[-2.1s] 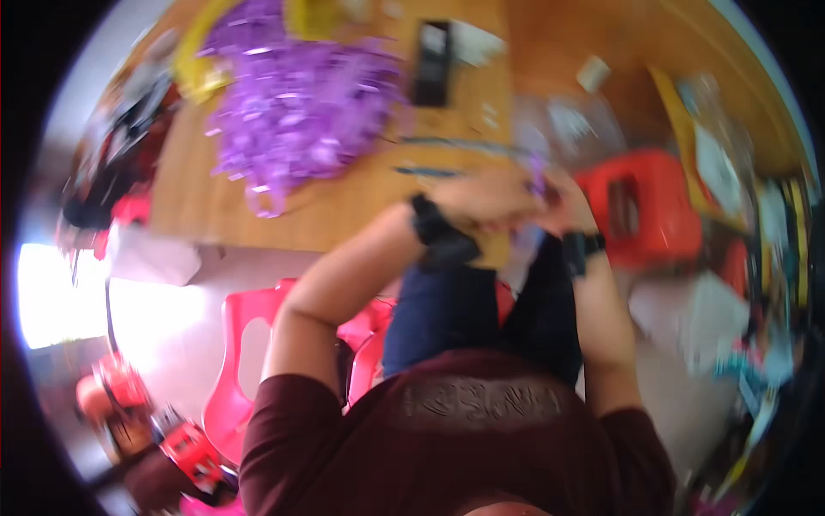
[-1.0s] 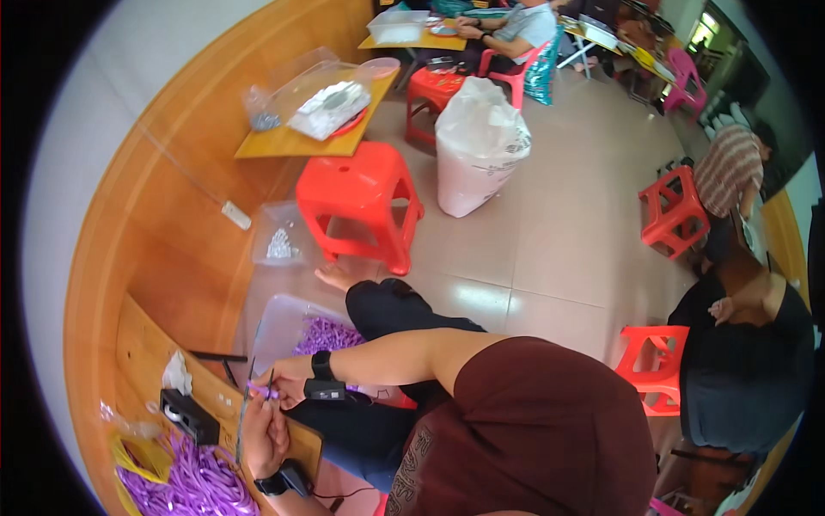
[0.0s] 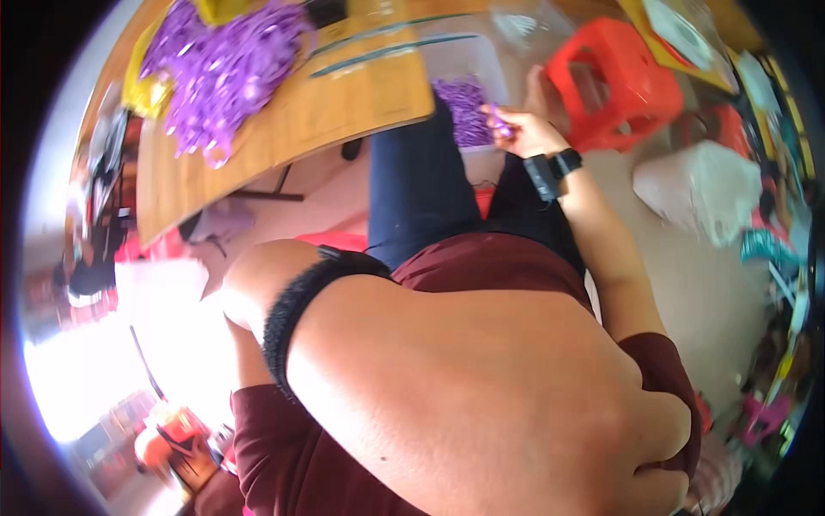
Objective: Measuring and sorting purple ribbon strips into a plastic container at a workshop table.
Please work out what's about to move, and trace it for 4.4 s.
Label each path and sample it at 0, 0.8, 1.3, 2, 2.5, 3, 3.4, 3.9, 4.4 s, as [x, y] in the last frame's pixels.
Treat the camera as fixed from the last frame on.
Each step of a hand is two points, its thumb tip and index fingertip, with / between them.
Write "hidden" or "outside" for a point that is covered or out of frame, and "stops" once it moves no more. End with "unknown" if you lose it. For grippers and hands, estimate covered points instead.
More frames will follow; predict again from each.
purple ribbon strip: hidden hidden [185, 36] [369, 48] [379, 69] [347, 49] [350, 56] [319, 48] [287, 60]
left hand: [492, 475]/[515, 455] [201, 89]/[199, 75] [166, 44]/[173, 48] [337, 92]/[331, 85] [297, 80]/[308, 58] [276, 60]/[280, 50] [301, 74]/[304, 57] [293, 60]/[299, 44] [278, 74]/[273, 64]
right hand: [489, 109]/[474, 113] [509, 99]/[504, 97] [478, 19]/[466, 14] [412, 4]/[391, 10] [467, 58]/[453, 53] [401, 96]/[390, 86] [403, 70]/[392, 62] [338, 48]/[329, 38] [297, 55]/[303, 57]

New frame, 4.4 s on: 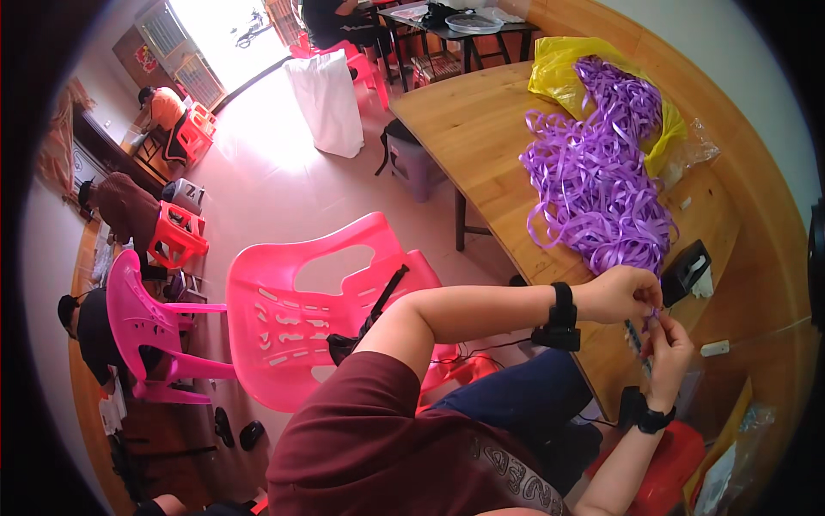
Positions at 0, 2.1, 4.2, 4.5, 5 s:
purple ribbon strip: [654, 313] [665, 340] [639, 304] [655, 288] [688, 297]
tangled bunch of purple ribbons: hidden hidden [626, 254] [639, 282] [642, 291]
left hand: [646, 314]/[653, 306] [700, 189]/[692, 219] [647, 220]/[644, 224] [674, 249]/[664, 257] [673, 287]/[668, 287]
right hand: [656, 319]/[653, 319] [658, 338]/[656, 337] [657, 364]/[675, 337] [658, 311]/[676, 281] [688, 329]/[689, 318]

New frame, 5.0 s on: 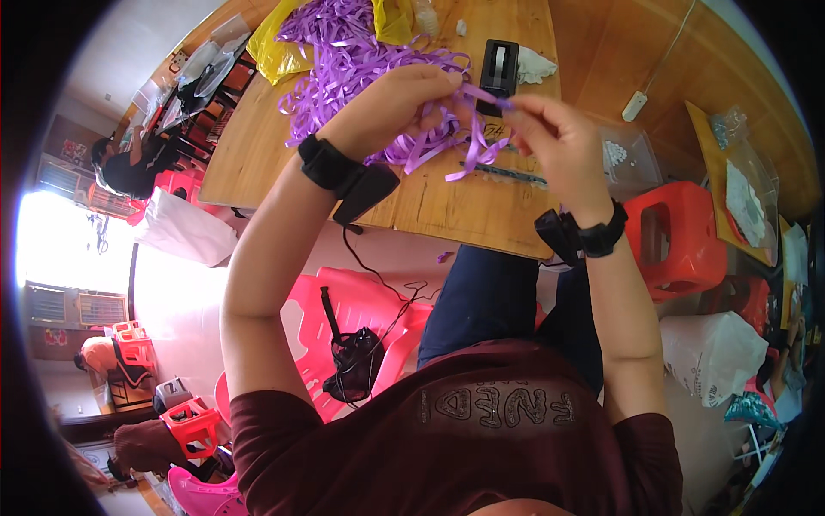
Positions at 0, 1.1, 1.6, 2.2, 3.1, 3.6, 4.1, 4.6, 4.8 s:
purple ribbon strip: [482, 97] [453, 196] [457, 226] [582, 219] [645, 236] [612, 197] [575, 183] [559, 231] [556, 244]
tangled bunch of purple ribbons: [432, 139] [343, 35] hidden hidden hidden hidden hidden hidden hidden
left hand: [456, 105]/[457, 110] outside outside [581, 198]/[586, 189] [626, 238]/[623, 239] [597, 277]/[607, 260] [572, 182]/[586, 164] [565, 178]/[578, 160] [575, 196]/[584, 177]
right hand: [513, 120]/[506, 110] [486, 231]/[482, 225] [488, 227]/[485, 222] [605, 197]/[601, 179] [664, 258]/[667, 240] [616, 188]/[613, 180] [574, 172]/[569, 165] [536, 273]/[537, 284] [534, 286]/[532, 297]

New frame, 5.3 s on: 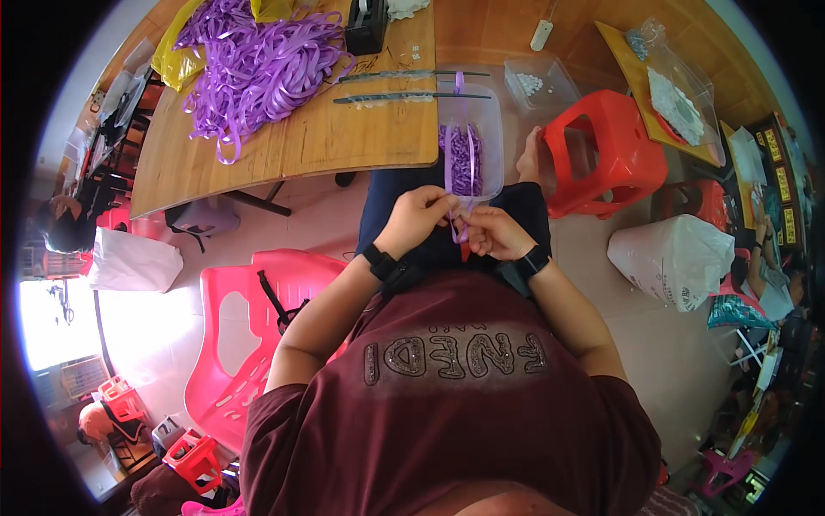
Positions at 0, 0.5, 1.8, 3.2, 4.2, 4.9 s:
purple ribbon strip: [460, 174] [460, 159] [458, 151] [461, 146] [456, 157] [458, 55]
left hand: [450, 200]/[454, 206] [454, 215]/[456, 210] [458, 201]/[454, 205] [463, 206]/[462, 212] [447, 275]/[459, 249] [415, 50]/[421, 41]
right hand: [465, 210]/[458, 224] [451, 233]/[453, 242] [463, 215]/[465, 225] [459, 94]/[458, 86] [468, 136]/[461, 127] [461, 24]/[452, 19]

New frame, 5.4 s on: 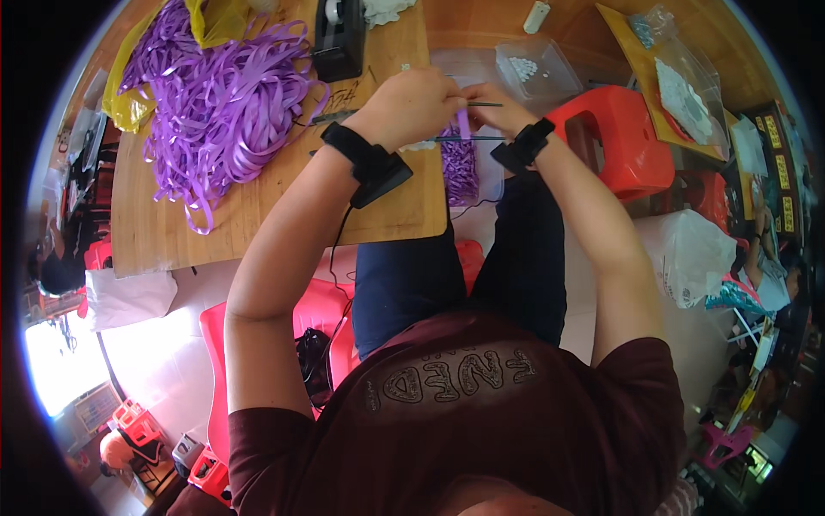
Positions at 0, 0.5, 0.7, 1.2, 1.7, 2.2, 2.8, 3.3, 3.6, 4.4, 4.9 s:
purple ribbon strip: [464, 124] [459, 124] [453, 120] [452, 143] [463, 167] [465, 143] [469, 169] [460, 125] [469, 99] [464, 121] [458, 120]
right hand: [449, 104]/[445, 114] [458, 155]/[455, 147] [434, 141]/[438, 134] [438, 201]/[445, 201] [464, 242]/[456, 232] [494, 209]/[484, 187] [479, 242]/[465, 243] [504, 182]/[485, 167] [467, 70]/[456, 54] [466, 116]/[454, 98] [458, 140]/[447, 141]

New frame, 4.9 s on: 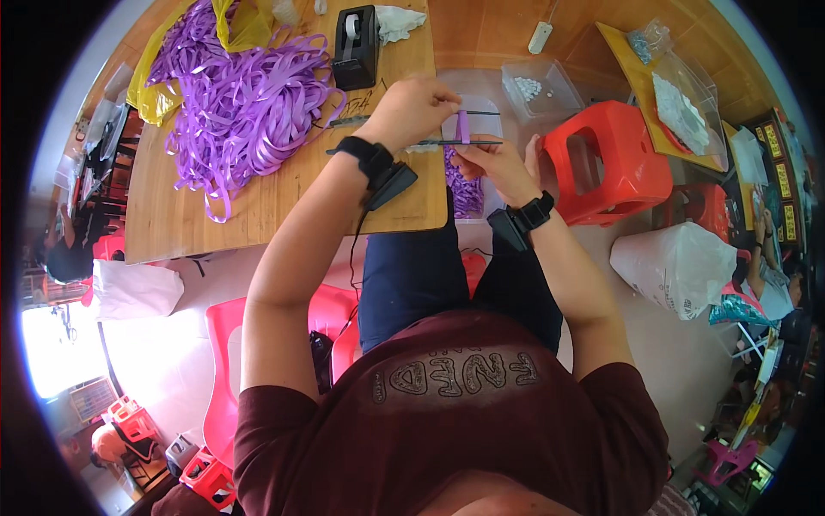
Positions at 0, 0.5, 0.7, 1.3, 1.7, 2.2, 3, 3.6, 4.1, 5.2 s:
small piece of clear tape: hidden hidden hidden hidden [360, 31] [349, 47] [469, 115] hidden hidden hidden
left hand: [457, 108]/[456, 106] [467, 122]/[451, 149] [467, 121]/[449, 151] [472, 132]/[459, 156] [470, 145]/[462, 168] [474, 141]/[467, 165] [473, 149]/[463, 162] [470, 150]/[461, 161] [470, 151]/[462, 162] [463, 151]/[462, 162]
right hand: [464, 147]/[455, 148] [468, 146]/[455, 156] [468, 147]/[458, 160] [476, 144]/[468, 156] [358, 40]/[367, 44] [351, 55]/[358, 63] [475, 119]/[484, 117] [478, 121]/[498, 110] [487, 122]/[463, 126] [469, 128]/[452, 130]

